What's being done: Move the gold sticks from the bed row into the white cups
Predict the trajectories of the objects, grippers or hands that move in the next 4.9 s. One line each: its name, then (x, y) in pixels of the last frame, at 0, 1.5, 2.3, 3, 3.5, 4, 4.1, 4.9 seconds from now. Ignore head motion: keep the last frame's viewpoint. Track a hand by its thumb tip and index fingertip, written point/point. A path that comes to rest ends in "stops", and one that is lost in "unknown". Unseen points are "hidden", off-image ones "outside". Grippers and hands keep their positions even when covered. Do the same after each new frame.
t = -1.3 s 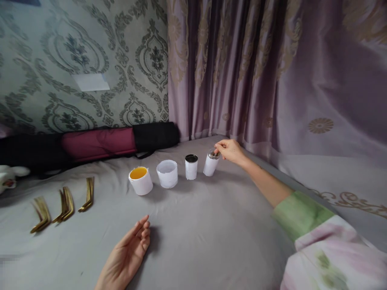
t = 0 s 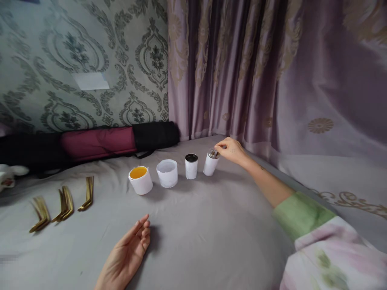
tall white cup with silver rim: (211, 164) (211, 162) (206, 158) stops
gold stick: (216, 152) (209, 142) stops
left hand: (142, 227)/(147, 217) (142, 227)/(146, 216) (142, 226)/(147, 215) (121, 214)/(123, 211) (98, 206)/(96, 207) (83, 202)/(83, 202) (84, 199)/(85, 200) (90, 199)/(91, 199)
right hand: (217, 147)/(215, 148) (205, 172)/(212, 165) (205, 171)/(209, 164) (182, 183)/(182, 187) (161, 195)/(161, 202) stops

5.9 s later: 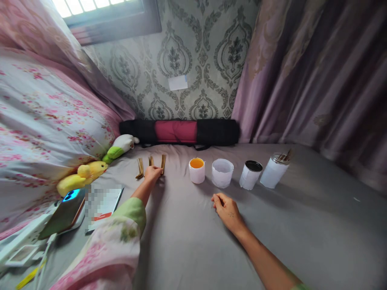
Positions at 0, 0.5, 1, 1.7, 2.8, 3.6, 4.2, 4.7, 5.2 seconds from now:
gold stick: (163, 164) (163, 165) (164, 169) (170, 179) (185, 191) (185, 184) (201, 185) (210, 186) (213, 189)
right hand: (215, 196)/(212, 202) (215, 196)/(212, 202) (215, 197)/(212, 202) (215, 197)/(212, 202) (213, 196)/(211, 202) (212, 198)/(209, 202) (212, 200)/(208, 200) (211, 202)/(208, 200) (211, 205)/(208, 199)

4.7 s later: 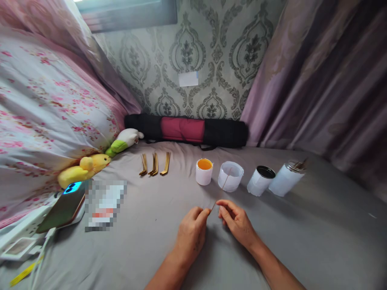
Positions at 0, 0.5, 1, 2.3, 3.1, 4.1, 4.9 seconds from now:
gold stick: (221, 191) (224, 194) (226, 198) (228, 203) (232, 200) (235, 201) (230, 205)
left hand: (205, 220)/(214, 211) (205, 221)/(212, 213) (205, 222)/(212, 214) (206, 220)/(209, 214) (208, 213)/(209, 211) (215, 220)/(219, 221) (213, 221)/(216, 220)
right hand: (221, 208)/(217, 205) (222, 212)/(218, 204) (224, 210)/(219, 201) (226, 205)/(220, 205) (231, 202)/(226, 203) (234, 202)/(228, 206) (235, 201)/(229, 204)

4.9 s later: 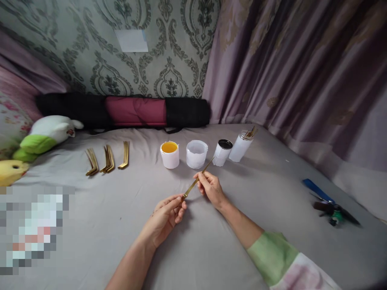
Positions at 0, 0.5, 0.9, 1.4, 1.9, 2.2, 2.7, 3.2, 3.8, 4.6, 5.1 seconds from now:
gold stick: (197, 180) (197, 181) (196, 181) (197, 182) (197, 182) (209, 173) (238, 148) (253, 130) (239, 135) (230, 142) (229, 143)
left hand: (182, 199)/(186, 197) (180, 198)/(183, 196) (179, 199)/(183, 196) (179, 199)/(182, 197) (177, 199)/(182, 197) (174, 198)/(179, 194) (171, 198)/(175, 192) stops
right hand: (201, 174)/(196, 179) (208, 170)/(201, 174) (213, 166)/(206, 170) (218, 164)/(212, 166) (219, 163)/(213, 166) (232, 155)/(226, 159) (269, 129)/(261, 134) (286, 110)/(275, 115) (255, 116)/(248, 121) (233, 131)/(228, 135) (232, 131)/(227, 134)

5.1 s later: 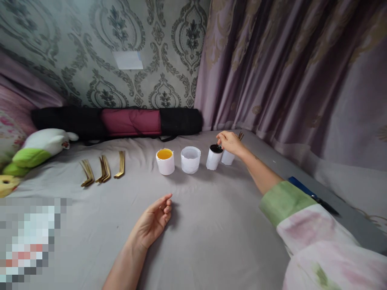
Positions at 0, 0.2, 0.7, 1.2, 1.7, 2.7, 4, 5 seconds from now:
left hand: (167, 201)/(170, 195) (167, 201)/(170, 195) (167, 201)/(170, 195) (166, 201)/(170, 195) (166, 201)/(170, 195) (167, 203)/(170, 197) (167, 201)/(170, 197) (161, 192)/(162, 191)
right hand: (220, 136)/(217, 139) (221, 136)/(217, 139) (221, 138)/(216, 139) (221, 139)/(216, 139) (223, 137)/(217, 137) (228, 141)/(223, 141) (185, 184)/(187, 192) (184, 186)/(189, 193)

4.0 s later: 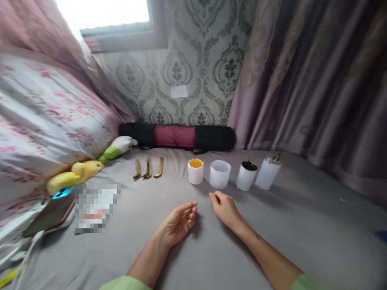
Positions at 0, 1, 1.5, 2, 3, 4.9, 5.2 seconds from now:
left hand: (193, 206)/(196, 204) (188, 196)/(189, 196) (168, 180)/(167, 180) (164, 171)/(162, 170) (158, 174)/(158, 173) (159, 174)/(160, 173) unknown

